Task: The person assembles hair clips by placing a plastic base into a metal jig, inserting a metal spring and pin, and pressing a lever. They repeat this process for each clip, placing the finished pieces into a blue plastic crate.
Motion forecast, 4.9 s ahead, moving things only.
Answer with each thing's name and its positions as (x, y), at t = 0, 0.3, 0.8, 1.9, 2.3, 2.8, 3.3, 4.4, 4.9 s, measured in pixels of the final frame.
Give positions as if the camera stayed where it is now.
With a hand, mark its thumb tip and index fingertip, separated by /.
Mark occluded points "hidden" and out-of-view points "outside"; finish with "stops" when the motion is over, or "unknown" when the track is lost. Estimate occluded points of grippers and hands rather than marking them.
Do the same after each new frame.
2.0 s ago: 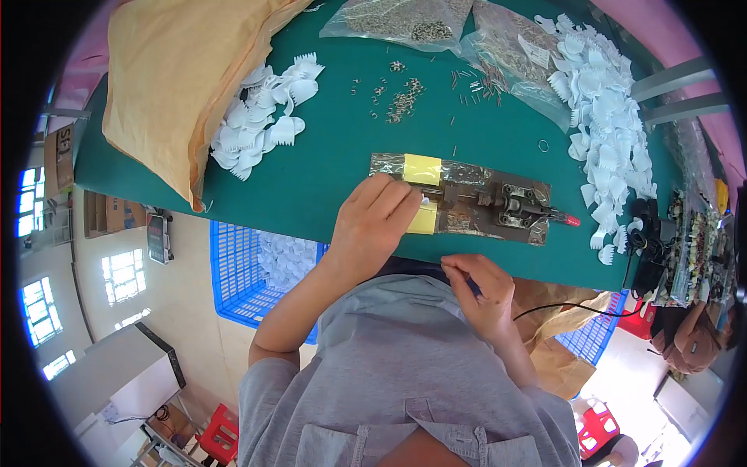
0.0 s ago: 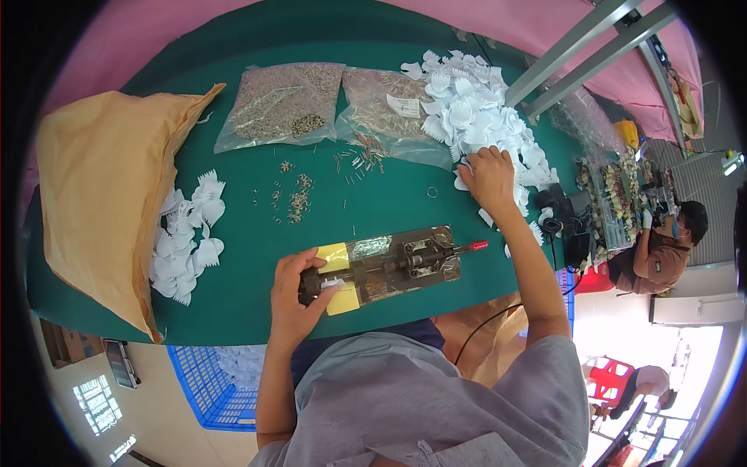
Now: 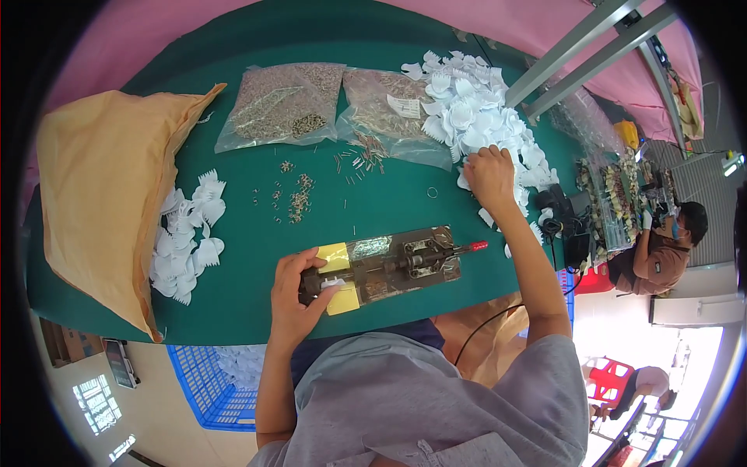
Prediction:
white plastic hair clip half: (463, 181) (399, 194) (343, 250) (339, 268) stops
small metal pin: (354, 230) (354, 230) (354, 230) (354, 230) (354, 230) (357, 228) (339, 274) stops
left hand: (334, 290)/(315, 250) (335, 285)/(319, 254) (338, 286)/(333, 264) (338, 286)/(326, 270) (337, 287)/(326, 265) (339, 286)/(325, 259) (339, 286)/(326, 258) (341, 286)/(330, 265) (340, 286)/(330, 264)
right hand: (468, 165)/(470, 159) (400, 196)/(401, 185) (354, 251)/(354, 244) (346, 265)/(343, 263) (366, 203)/(364, 198) (367, 228)/(366, 222) (356, 272)/(352, 262) (315, 204)/(310, 199) (318, 204)/(313, 200)

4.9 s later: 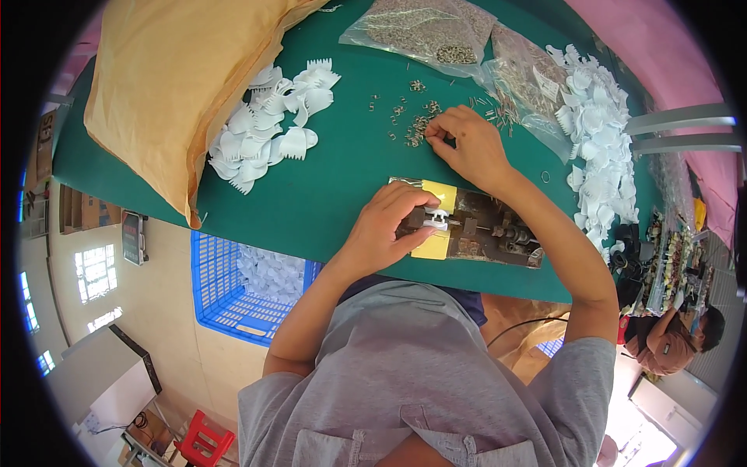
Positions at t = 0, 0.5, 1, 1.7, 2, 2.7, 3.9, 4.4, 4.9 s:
red-handled jig lever: (565, 247) (565, 247) (565, 247) (565, 247) (565, 247) (565, 247) (565, 247) (565, 246) (592, 255)
small metal spring: (426, 137) (427, 139) (453, 146) (437, 216) (437, 217) (437, 218) (433, 216) stops
right hand: (433, 139)/(430, 133) (435, 140)/(431, 134) (456, 149)/(458, 144) (445, 220)/(445, 215) (444, 220)/(446, 217) (446, 222)/(446, 219) (490, 218)/(490, 205) (577, 246)/(576, 239) (616, 236)/(602, 252)

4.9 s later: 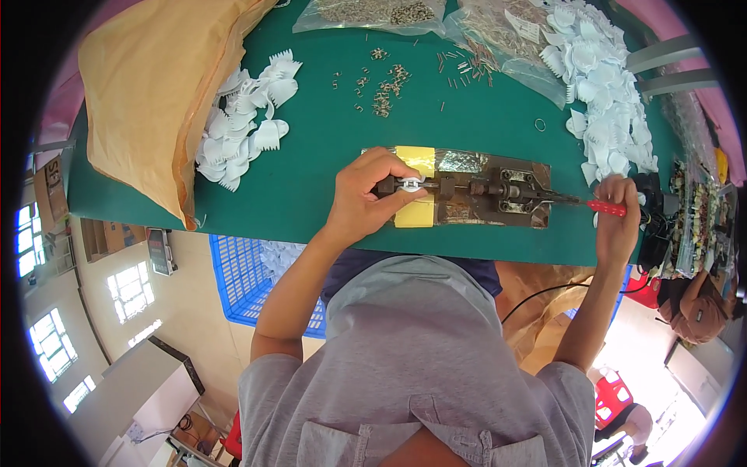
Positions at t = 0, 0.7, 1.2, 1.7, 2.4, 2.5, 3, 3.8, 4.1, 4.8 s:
white plastic hair clip half: (411, 188) (307, 256) hidden hidden hidden hidden hidden hidden hidden hidden
white plastic hair clip half: (411, 180) (306, 248) hidden hidden hidden hidden hidden hidden hidden hidden
white plastic hair clip half: hidden hidden hidden (352, 195) (416, 201) (415, 200) (412, 193) stops
white plastic hair clip half: hidden hidden hidden (572, 125) (459, 137) (450, 145) (408, 180) (416, 181) stops
red-handled jig lever: (606, 208) (572, 200) stops
small metal pin: (442, 106) (442, 106) (442, 106) (442, 106) (442, 106) (442, 106) (442, 106) (442, 109) (447, 119) (431, 183)
left hand: (420, 193)/(410, 178) (321, 261)/(303, 243) (287, 139)/(271, 118) (346, 214)/(348, 189) (400, 217)/(411, 197) (402, 215)/(411, 196) (399, 198)/(394, 155) (412, 199)/(409, 180) (412, 201)/(410, 180) (407, 197)/(412, 177)
right hand: (631, 184)/(617, 203) (589, 186)/(574, 181) (588, 189)/(574, 187) (578, 133)/(580, 113) (476, 145)/(459, 122) (437, 156)/(424, 141) (427, 186)/(414, 166) (447, 111)/(448, 104) (450, 123)/(451, 116) (443, 189)/(436, 167)

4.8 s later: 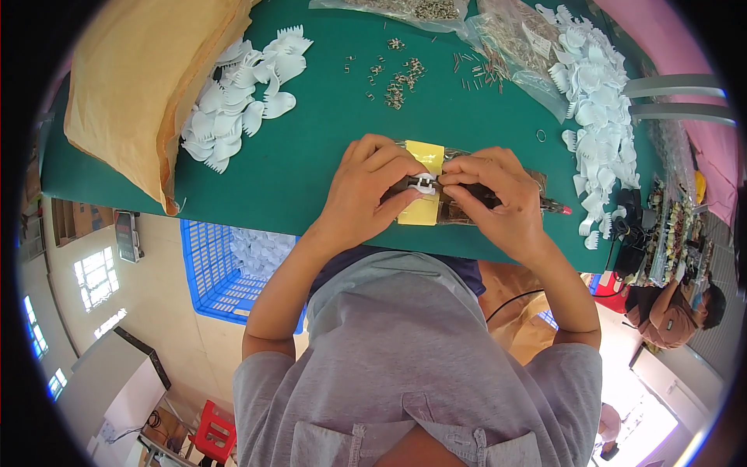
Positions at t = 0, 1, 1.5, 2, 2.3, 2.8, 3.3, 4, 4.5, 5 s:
small metal spring: hidden hidden hidden hidden hidden hidden (372, 87) (422, 181) stops
right hand: (451, 189)/(450, 166) (572, 220)/(571, 203) (554, 178)/(553, 162) (432, 182)/(431, 176) (435, 174)/(433, 169) (378, 107)/(370, 96) (384, 92)/(387, 88) (431, 182)/(433, 177) (431, 181)/(437, 177) (582, 189)/(576, 186)

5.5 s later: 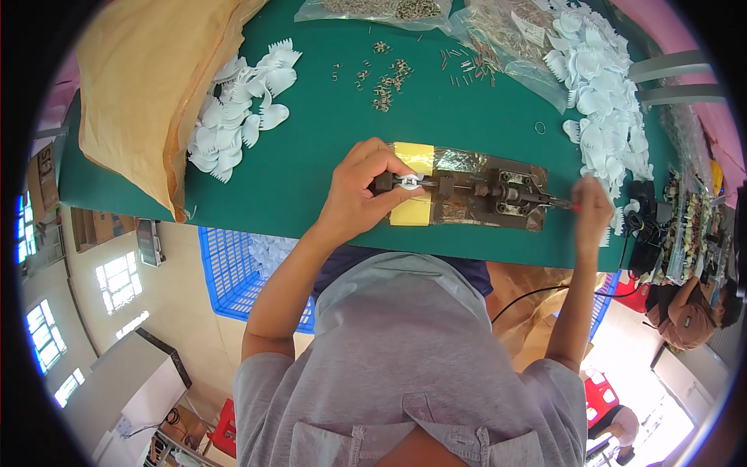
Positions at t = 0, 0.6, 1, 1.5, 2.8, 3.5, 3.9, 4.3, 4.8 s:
white plastic hair clip half: (410, 186) (393, 186) hidden hidden hidden hidden hidden hidden hidden
white plastic hair clip half: (410, 177) (393, 175) hidden hidden hidden hidden hidden hidden hidden
white plastic hair clip half: hidden hidden hidden hidden (394, 224) (439, 185) stops
white plastic hair clip half: hidden hidden hidden hidden hidden (578, 132) (569, 127) (567, 141) (567, 153)
small metal spring: (410, 181) (393, 180) hidden hidden hidden hidden hidden hidden hidden
left hand: (416, 192)/(403, 175) (397, 195)/(381, 177) (250, 257)/(214, 223) (371, 218)/(361, 164) (394, 206)/(400, 147) (431, 198)/(437, 169) (430, 188)/(438, 174) stops
right hand: (588, 178)/(577, 188) (633, 175)/(611, 176) (637, 178)/(620, 178) (641, 182)/(622, 181) (410, 223)/(402, 205) (457, 200)/(450, 180) (574, 128)/(569, 107) (575, 148)/(561, 128) (573, 157)/(555, 130)

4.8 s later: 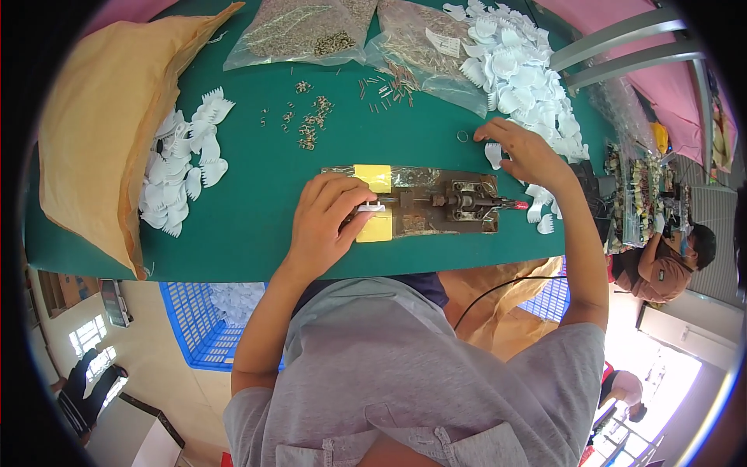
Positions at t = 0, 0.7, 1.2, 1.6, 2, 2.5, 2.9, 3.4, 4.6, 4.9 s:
white plastic hair clip half: (494, 154) (361, 173) (371, 179) (364, 196) (372, 196) stops
small metal pin: hidden hidden hidden hidden hidden hidden (387, 107) (389, 188) (386, 201) (386, 201)
left hand: (366, 214)/(369, 199) (370, 213)/(368, 185) (371, 213)/(362, 176) (369, 214)/(356, 168) (374, 212)/(371, 190) (374, 209)/(371, 194) stops
right hand: (503, 157)/(480, 135) (377, 185)/(366, 173) (385, 175)/(380, 167) (380, 195)/(370, 188) (495, 134)/(491, 124) (443, 128)/(437, 119) (388, 108)/(394, 104) (398, 193)/(392, 183) (514, 159)/(509, 151) (507, 156)/(506, 148)

